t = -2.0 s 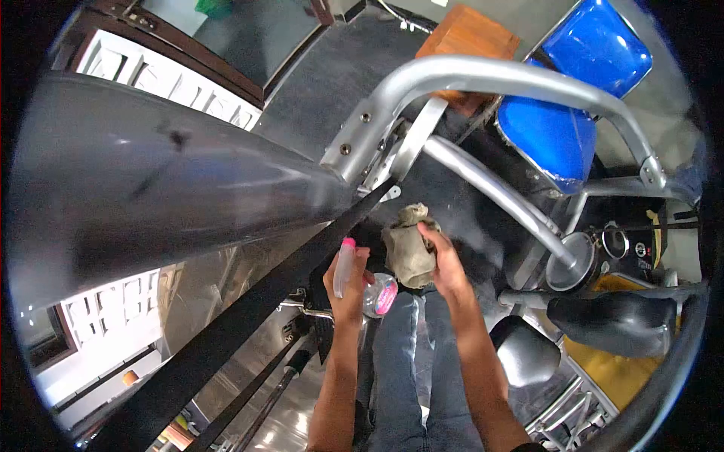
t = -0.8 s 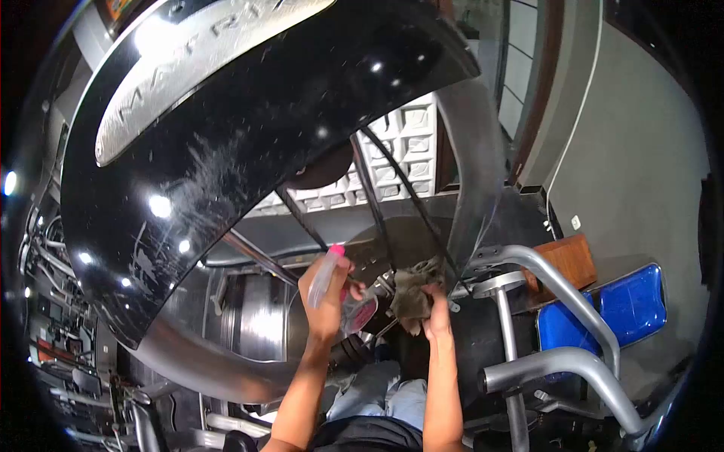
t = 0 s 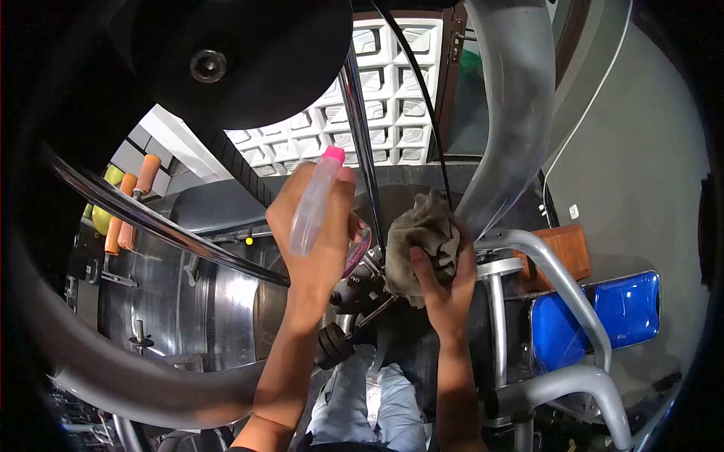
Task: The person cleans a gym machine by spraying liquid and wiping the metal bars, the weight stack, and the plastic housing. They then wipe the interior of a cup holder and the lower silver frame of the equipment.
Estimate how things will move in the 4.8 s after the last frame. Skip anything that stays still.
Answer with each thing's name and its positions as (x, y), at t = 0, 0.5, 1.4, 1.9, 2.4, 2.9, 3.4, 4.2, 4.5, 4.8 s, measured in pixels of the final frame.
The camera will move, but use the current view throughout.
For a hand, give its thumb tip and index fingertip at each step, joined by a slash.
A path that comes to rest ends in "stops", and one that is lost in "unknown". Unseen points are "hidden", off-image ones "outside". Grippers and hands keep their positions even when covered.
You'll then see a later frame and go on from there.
clear spray bottle with pink nozzle: (322, 217) (315, 234) (304, 261) (315, 251) (317, 243) (314, 261) (332, 267) (333, 271) (334, 287) (328, 295)
olive-grey cleaning cloth: (419, 246) (404, 225) (367, 137) (382, 143) (372, 169) (367, 162) (377, 168) (362, 155) (375, 203) (363, 155)
left hand: (346, 160)/(346, 189) (328, 184)/(335, 204) (312, 210)/(323, 225) (324, 203)/(334, 215) (324, 195)/(334, 207) (318, 223)/(328, 227) (343, 234)/(347, 240) (343, 240)/(350, 244) (337, 262)/(347, 265) (333, 266)/(343, 272)
right hand: (413, 246)/(433, 217) (402, 220)/(427, 187) (355, 124)/(357, 93) (373, 111)/(373, 106) (359, 173)/(370, 148) (353, 170)/(351, 143) (376, 140)/(374, 117) (354, 173)/(355, 151) (370, 213)/(367, 196) (357, 173)/(350, 149)

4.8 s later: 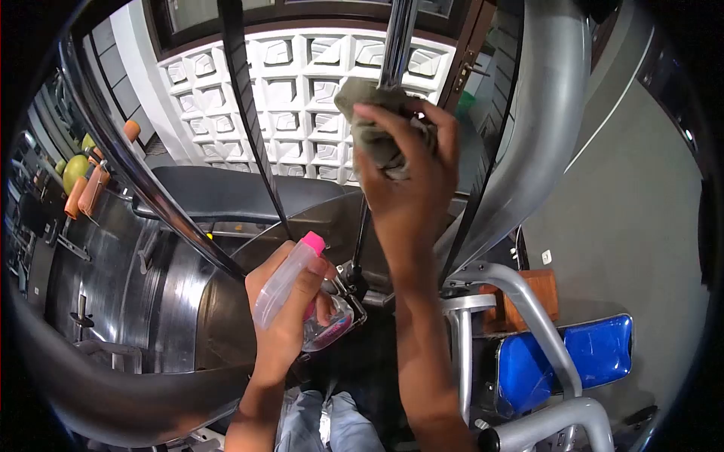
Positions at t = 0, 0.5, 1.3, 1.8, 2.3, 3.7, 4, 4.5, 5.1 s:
clear spray bottle with pink nozzle: (302, 298) (296, 287) (302, 284) (313, 285) (309, 291) (323, 297) (322, 298) (322, 313) (318, 320)
olive-grey cleaning cloth: (382, 127) (398, 168) (396, 165) (393, 194) (359, 245) (360, 275) (364, 250) (359, 281) (354, 281)
left hand: (318, 259)/(326, 272) (309, 245)/(322, 257) (320, 253)/(328, 266) (332, 264)/(333, 274) (329, 272)/(330, 282) (339, 282)/(342, 292) (336, 282)/(339, 293) (333, 296)/(335, 308) (328, 304)/(330, 311)
right hand: (367, 149)/(372, 113) (374, 173)/(393, 149) (410, 127)/(396, 122) (380, 197)/(392, 175) (354, 253)/(354, 238) (371, 250)/(365, 248) (373, 233)/(367, 226) (363, 269)/(366, 259) (349, 286)/(355, 276)

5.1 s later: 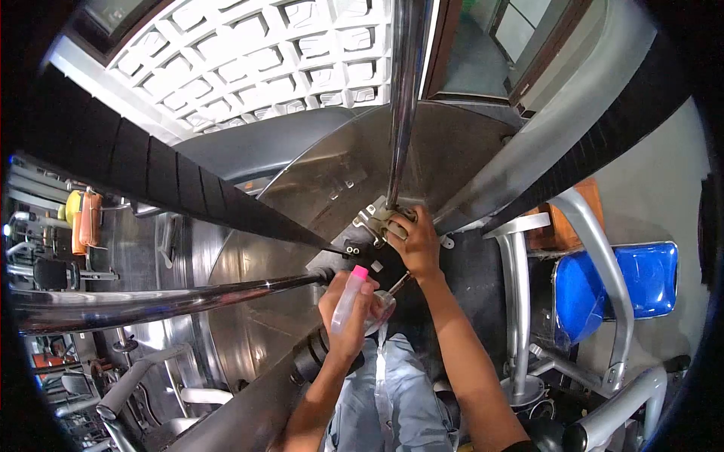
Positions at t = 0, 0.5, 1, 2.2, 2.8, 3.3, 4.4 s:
olive-grey cleaning cloth: (391, 224) (397, 202) (419, 262) hidden hidden hidden hidden
right hand: (387, 231)/(391, 217) (387, 209)/(396, 189) (414, 248)/(419, 229) unknown

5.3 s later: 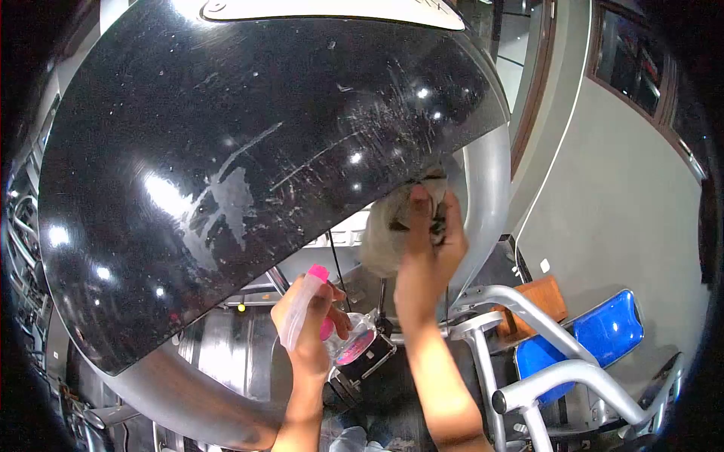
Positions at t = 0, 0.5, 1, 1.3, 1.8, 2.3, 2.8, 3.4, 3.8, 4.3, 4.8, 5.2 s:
clear spray bottle with pink nozzle: (321, 319) (315, 319) (317, 297) (311, 289) (315, 309) (321, 338) (317, 350) (325, 355) (329, 357) (330, 357) (329, 355) (334, 360)
olive-grey cleaning cloth: (398, 228) (355, 271) (352, 279) (349, 284) (344, 244) (341, 280) (332, 275) (335, 291) (354, 325) (362, 342) (368, 345) (372, 348)
left hand: (322, 288)/(333, 295) (316, 285)/(323, 293) (336, 270)/(337, 274) (332, 258)/(331, 265) (310, 274)/(316, 275) (330, 315)/(330, 314) (319, 322)/(325, 327) (321, 333)/(326, 340) (327, 341)/(331, 344) (331, 342)/(336, 346) (338, 343)/(336, 345) (345, 349)/(341, 348)
right hand: (421, 192)/(416, 191) (344, 229)/(338, 205) (340, 265)/(345, 251) (339, 265)/(345, 251) (340, 208)/(342, 203) (326, 257)/(327, 254) (321, 252)/(327, 241) (329, 265)/(331, 265) (344, 308)/(342, 304) (348, 329)/(348, 330) (350, 332)/(351, 331) (354, 335)/(358, 335)

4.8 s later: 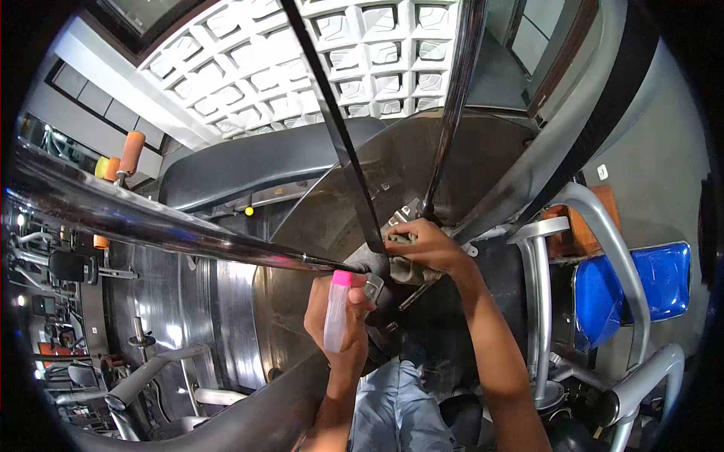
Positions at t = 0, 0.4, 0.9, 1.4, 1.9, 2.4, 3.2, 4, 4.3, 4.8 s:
clear spray bottle with pink nozzle: (342, 307) (354, 302) (358, 300) (353, 300) (330, 337) hidden hidden outside outside outside
olive-grey cleaning cloth: (409, 264) (414, 263) (410, 260) (428, 266) (448, 296) (346, 83) (364, 187) hidden hidden outside
left hand: (355, 289)/(356, 280) (371, 284)/(366, 277) (376, 282)/(370, 276) (367, 281)/(364, 271) (341, 297)/(348, 278) unknown
right hand: (381, 244)/(382, 240) (388, 245)/(394, 242) (387, 246)/(393, 238) (412, 239)/(405, 239) (424, 243)/(421, 212) (218, 16)/(289, 24) (178, 90)/outside unknown

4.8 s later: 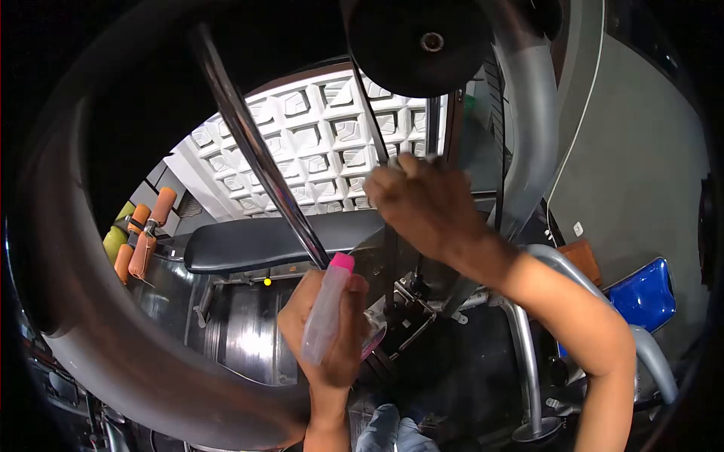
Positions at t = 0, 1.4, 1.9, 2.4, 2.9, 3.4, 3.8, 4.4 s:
clear spray bottle with pink nozzle: (333, 312) (354, 324) (360, 323) (360, 330) (364, 326) (368, 336) stops
olive-grey cleaning cloth: (398, 169) (410, 241) (410, 272) (402, 274) (398, 282) (395, 292) (404, 310) (401, 300)
left hand: (354, 271)/(357, 291) (363, 291)/(369, 304) (374, 299)/(377, 311) (373, 309)/(374, 314) (382, 310)/(376, 308) (383, 325)/(376, 323) stops
right hand: (395, 194)/(386, 188) (395, 251)/(383, 240) (399, 278)/(389, 272) (405, 274)/(395, 263) (398, 285)/(391, 273) (393, 295)/(388, 283) (395, 312)/(392, 306) (395, 302)/(396, 290)

